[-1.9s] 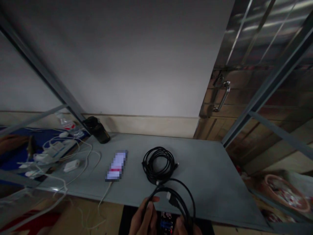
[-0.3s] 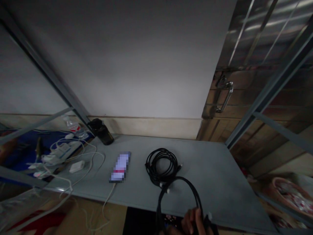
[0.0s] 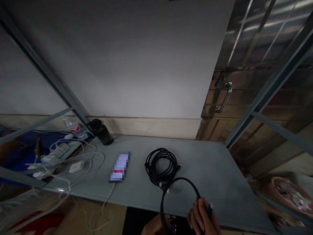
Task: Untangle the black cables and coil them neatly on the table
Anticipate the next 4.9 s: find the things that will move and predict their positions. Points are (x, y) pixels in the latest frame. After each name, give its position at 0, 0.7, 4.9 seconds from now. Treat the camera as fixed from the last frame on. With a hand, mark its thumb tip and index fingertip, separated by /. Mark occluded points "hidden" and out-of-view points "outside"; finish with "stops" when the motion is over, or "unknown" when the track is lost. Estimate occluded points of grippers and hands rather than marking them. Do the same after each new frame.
black cable, small coil: (180, 201) (161, 159) (187, 167)

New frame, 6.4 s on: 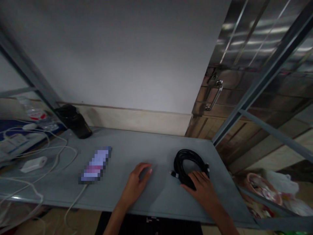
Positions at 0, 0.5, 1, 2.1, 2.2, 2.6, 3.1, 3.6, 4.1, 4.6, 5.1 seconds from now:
black cable, small coil: (191, 164) (197, 161) hidden (154, 139) (154, 139) (157, 140) (157, 138) (155, 136) (154, 136) (146, 140) (147, 143)
black cable with silver plugs: (190, 168) (196, 165) stops
bundle of coiled black cables: (190, 170) (196, 167) stops
left hand: (151, 170)/(152, 167) (150, 169)/(152, 169) (150, 170)/(151, 169) (157, 141)/(158, 142) (154, 140)/(156, 141) (139, 134)/(144, 134) (118, 134)/(124, 133) (106, 139)/(113, 136) (123, 134)/(128, 133) (138, 134)/(145, 133) (133, 137)/(142, 137)
right hand: (183, 184)/(186, 176) (189, 167)/(190, 165) unknown

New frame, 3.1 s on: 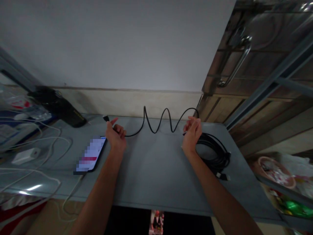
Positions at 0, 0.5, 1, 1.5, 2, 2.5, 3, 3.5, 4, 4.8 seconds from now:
black cable, small coil: (157, 124) (154, 121) (154, 121) (144, 127) (147, 130) (154, 133) (155, 134) (154, 137) stops
left hand: (110, 120)/(117, 120) (98, 127)/(106, 124) (117, 121)/(122, 120) (134, 120)/(143, 118) (130, 124)/(140, 123) (142, 125)/(148, 127) (148, 125)/(144, 125) (147, 135)/(145, 123) (142, 124)/(137, 119) (140, 124)/(137, 121)
right hand: (198, 119)/(188, 119) (208, 119)/(195, 121) (189, 122)/(177, 123) (152, 142)/(148, 140) (147, 148)/(151, 145) (148, 150)/(151, 141) (150, 148)/(152, 147) (147, 149)/(153, 150) (172, 127)/(169, 129) (169, 129)/(167, 131)

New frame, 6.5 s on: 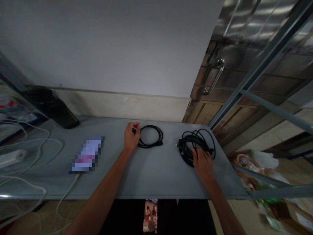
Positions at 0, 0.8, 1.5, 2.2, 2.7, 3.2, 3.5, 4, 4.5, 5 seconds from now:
black cable with silver plugs: (198, 144) (204, 135) (214, 107) (158, 122) (151, 124) (154, 119) (155, 117) (143, 122) (140, 122) (144, 123)
left hand: (139, 126)/(140, 125) (139, 127)/(140, 125) (140, 125)/(139, 125) (153, 134)/(153, 133) (139, 122)/(143, 123) (108, 128)/(117, 120) (108, 127)/(118, 121) (123, 119)/(133, 117) (127, 117)/(135, 114) (121, 120)/(129, 121)
right hand: (192, 151)/(192, 154) (200, 140)/(201, 143) (219, 111)/(213, 113) (156, 128)/(157, 131) (155, 129)/(152, 128) (193, 118)/(187, 117) (194, 119)/(188, 116) (157, 129)/(153, 122) (144, 140)/(137, 134) (145, 140)/(138, 138)

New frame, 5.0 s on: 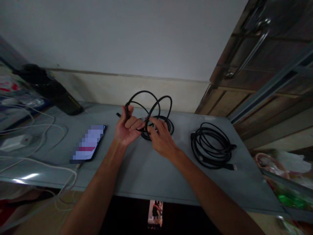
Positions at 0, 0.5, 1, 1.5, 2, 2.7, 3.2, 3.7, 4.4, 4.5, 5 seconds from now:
black cable with silver plugs: (148, 111) (152, 120) (155, 120) (155, 120) (157, 119) (157, 122) (157, 124) stops
left hand: (122, 106)/(131, 107) (138, 109)/(150, 112) (143, 117)/(149, 114) (149, 116)/(146, 113) (147, 114)/(144, 111) (149, 116)/(146, 112) (151, 116)/(149, 118) (149, 119)/(145, 113) (142, 113)/(142, 113) (141, 112)/(142, 112) (136, 110)/(139, 111)
right hand: (150, 132)/(142, 130) (136, 145)/(146, 132) (153, 127)/(154, 129) (165, 119)/(163, 117) (167, 116)/(179, 108) (181, 111)/(167, 116) (183, 112)/(168, 115) (181, 112)/(170, 116) (185, 113)/(178, 114) stops

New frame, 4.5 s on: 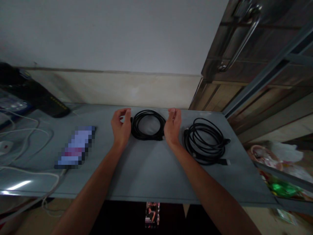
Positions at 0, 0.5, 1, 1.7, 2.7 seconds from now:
left hand: (129, 110)/(131, 111) (123, 109)/(128, 110) (122, 109)/(127, 110) (118, 109)/(125, 110) (124, 112)/(129, 113)
right hand: (175, 109)/(169, 111) (176, 108)/(170, 111) (176, 108)/(169, 111) (180, 135)/(186, 124) (193, 149)/(200, 148)

